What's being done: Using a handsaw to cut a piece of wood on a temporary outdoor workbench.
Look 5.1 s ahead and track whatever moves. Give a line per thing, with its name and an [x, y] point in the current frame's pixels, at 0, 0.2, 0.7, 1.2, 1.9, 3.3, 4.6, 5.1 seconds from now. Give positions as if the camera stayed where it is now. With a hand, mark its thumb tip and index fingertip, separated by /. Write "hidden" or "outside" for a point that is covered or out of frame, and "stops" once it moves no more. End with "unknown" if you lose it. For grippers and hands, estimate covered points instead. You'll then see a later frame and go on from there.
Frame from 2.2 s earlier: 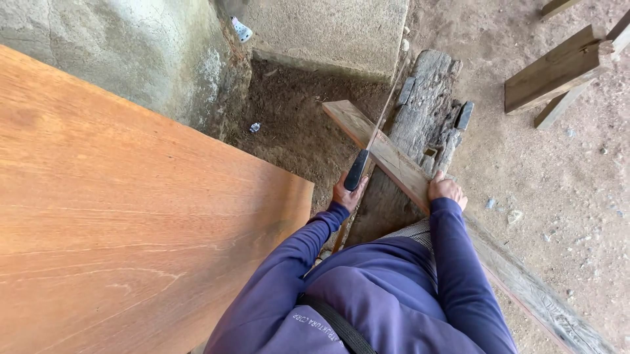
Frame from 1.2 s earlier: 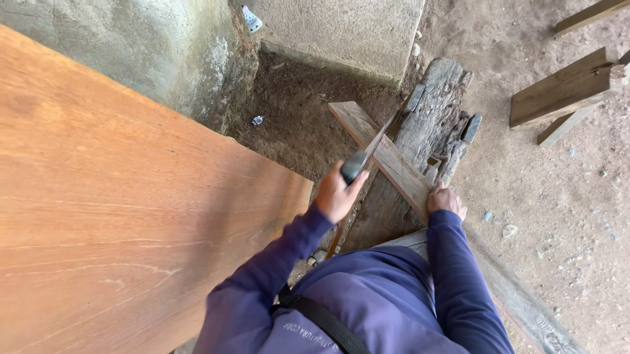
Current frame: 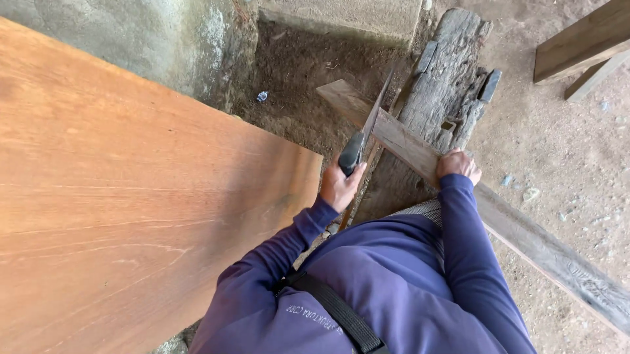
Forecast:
handsaw with black handle: [368, 126] [359, 144] [378, 110] [382, 111] [377, 113] [383, 108] [378, 123] [381, 123]
long weathered wooden plank: [482, 202] [483, 199] [486, 199] [483, 195] [480, 188] [484, 196] [466, 181] [461, 179]
left hand: [364, 163]/[356, 165] [354, 190]/[345, 190] [365, 136]/[359, 133] [362, 162]/[357, 160] [365, 146]/[354, 141] [378, 143]/[368, 143] [369, 168]/[357, 165] [368, 181]/[356, 177]
right hand: [456, 146]/[453, 165] [458, 146]/[450, 168] [451, 143]/[453, 162] [420, 173]/[448, 138] [424, 166]/[451, 143] [429, 165]/[448, 148] [424, 168]/[449, 146] [424, 172]/[446, 150]

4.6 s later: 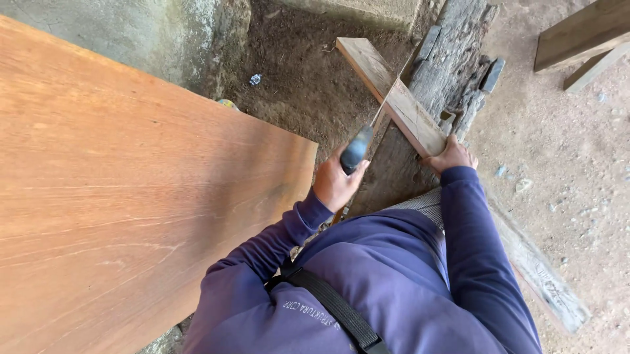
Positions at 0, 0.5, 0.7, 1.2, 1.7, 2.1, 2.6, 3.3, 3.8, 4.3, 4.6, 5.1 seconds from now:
handsaw with black handle: [377, 116] [380, 116] [373, 110] [374, 119] [389, 90] [386, 92] [387, 89] [387, 76] [387, 91] [389, 85] [386, 91] [385, 100]
long weathered wooden plank: [463, 177] [458, 175] [474, 185] [468, 182] [463, 183] [479, 186] [461, 178] [466, 177] [466, 179] [466, 178] stops
left hand: [366, 162]/[354, 159] [365, 176]/[353, 171] [357, 163]/[347, 165] [364, 171]/[350, 166] [377, 137]/[365, 134] [366, 140]/[363, 136] [372, 138]/[365, 137] [377, 93]/[373, 93] [367, 144]/[362, 141] [375, 119]/[370, 122] [374, 125]/[368, 119] [380, 139]/[366, 136]
right hand: [421, 163]/[448, 140] [420, 167]/[444, 144] [423, 159]/[448, 142] [421, 166]/[442, 145] [420, 163]/[445, 143] [416, 154]/[451, 138] [475, 160]/[479, 178] [484, 157]/[481, 181] [484, 157]/[483, 176] [489, 157]/[485, 178] stops

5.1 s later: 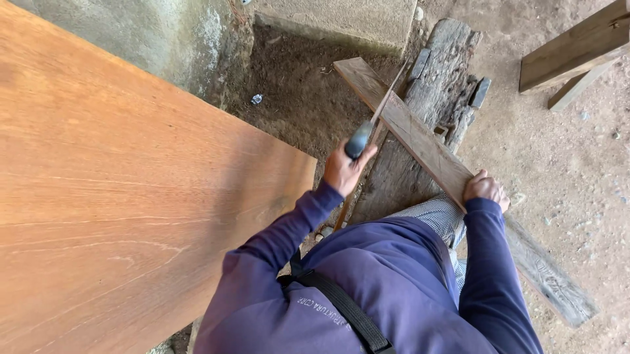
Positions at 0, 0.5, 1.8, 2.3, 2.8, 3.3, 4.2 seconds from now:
handsaw with black handle: [377, 113] [371, 116] [393, 107] [384, 103] [397, 81] [394, 80] [394, 94]
long weathered wooden plank: [459, 185] [458, 181] [462, 176] [458, 173] stops
left hand: [373, 150]/[360, 148] [360, 153]/[344, 151] [387, 149]/[368, 145] [371, 142]/[353, 138] [385, 109]/[372, 114] [385, 108]/[372, 109] [382, 133]/[378, 134]
right hand: [484, 170]/[480, 189] [482, 167]/[479, 186] [488, 159]/[482, 178] [470, 159]/[472, 180] stops

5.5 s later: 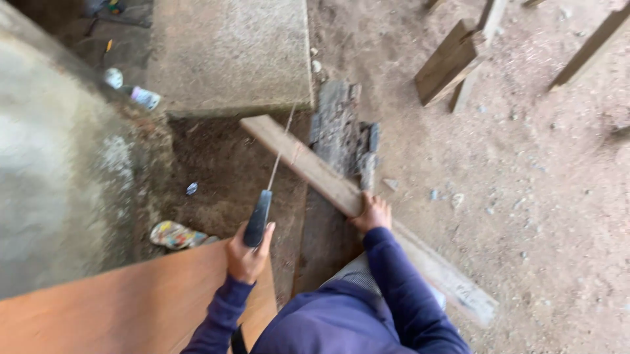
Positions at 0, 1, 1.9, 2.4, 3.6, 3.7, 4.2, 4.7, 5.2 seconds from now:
handsaw with black handle: [273, 177] [343, 135] [431, 97] [417, 94] [528, 75] [532, 77] [505, 81] [505, 82] [515, 85]
long weathered wooden plank: [372, 218] [435, 267] [580, 147] [561, 84] [574, 57] [575, 55] [590, 47] [593, 28] [586, 8]
left hand: [270, 224]/[263, 231] [303, 193]/[297, 190] [367, 175]/[358, 171] [390, 157]/[376, 160] [479, 115]/[468, 110] [467, 117]/[456, 112] [445, 105]/[435, 97] [432, 107]/[427, 102] [442, 117]/[436, 112]
right hand: [348, 221]/[363, 192] [411, 275]/[427, 232] [534, 160]/[517, 125] [564, 93]/[538, 65] [441, 162]/[437, 163] [441, 163]/[437, 161] [499, 190]/[503, 186] [559, 168]/[540, 184] [575, 146]/[553, 161]

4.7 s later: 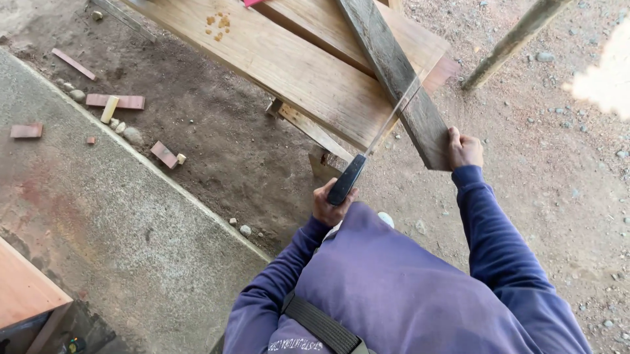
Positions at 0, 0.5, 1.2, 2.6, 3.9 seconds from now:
handsaw with black handle: [377, 140] [384, 137] [381, 184] [365, 172] [430, 115]
long weathered wooden plank: [379, 44] [365, 43] [380, 55] [384, 49] [381, 38]
left hand: [356, 190]/[350, 189] [369, 191]/[362, 191] [363, 245]/[355, 245] [323, 237]/[315, 238] [392, 171]/[387, 167]
right hand: [451, 128]/[452, 141] [445, 112]/[444, 124] [443, 114]/[442, 119] [415, 144]/[445, 112] [403, 170]/[436, 134]

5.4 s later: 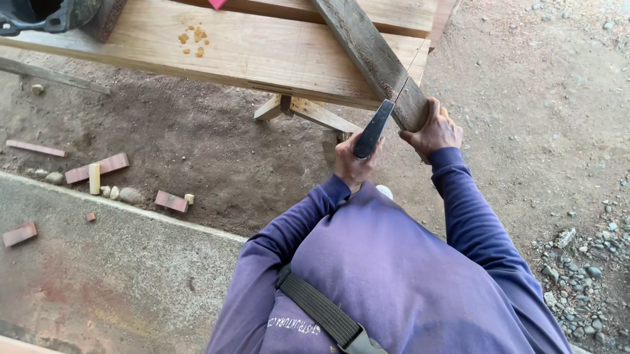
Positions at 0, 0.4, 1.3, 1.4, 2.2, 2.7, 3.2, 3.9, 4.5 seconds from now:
handsaw with black handle: [400, 90] [418, 82] [416, 87] [417, 84] [395, 134] [382, 160] [382, 165] [372, 171] [373, 170]
long weathered wooden plank: [343, 18] [348, 15] [361, 23] [359, 22] [355, 8] [355, 11] [359, 8] [358, 14] [360, 15]
left hand: [381, 142]/[376, 137] [399, 141]/[394, 136] [399, 135]/[391, 135] [400, 136]/[391, 137] [376, 200]/[369, 201] [354, 232]/[348, 229] [354, 240]/[344, 243] [332, 260]/[327, 256] [335, 256]/[331, 252]
right hand: [400, 135]/[429, 100] [403, 131]/[432, 98] [408, 130]/[439, 99] [409, 128]/[439, 97] [411, 130]/[438, 94] [415, 134]/[443, 97] [418, 135]/[446, 101] [415, 137]/[444, 102] [413, 138]/[443, 103]

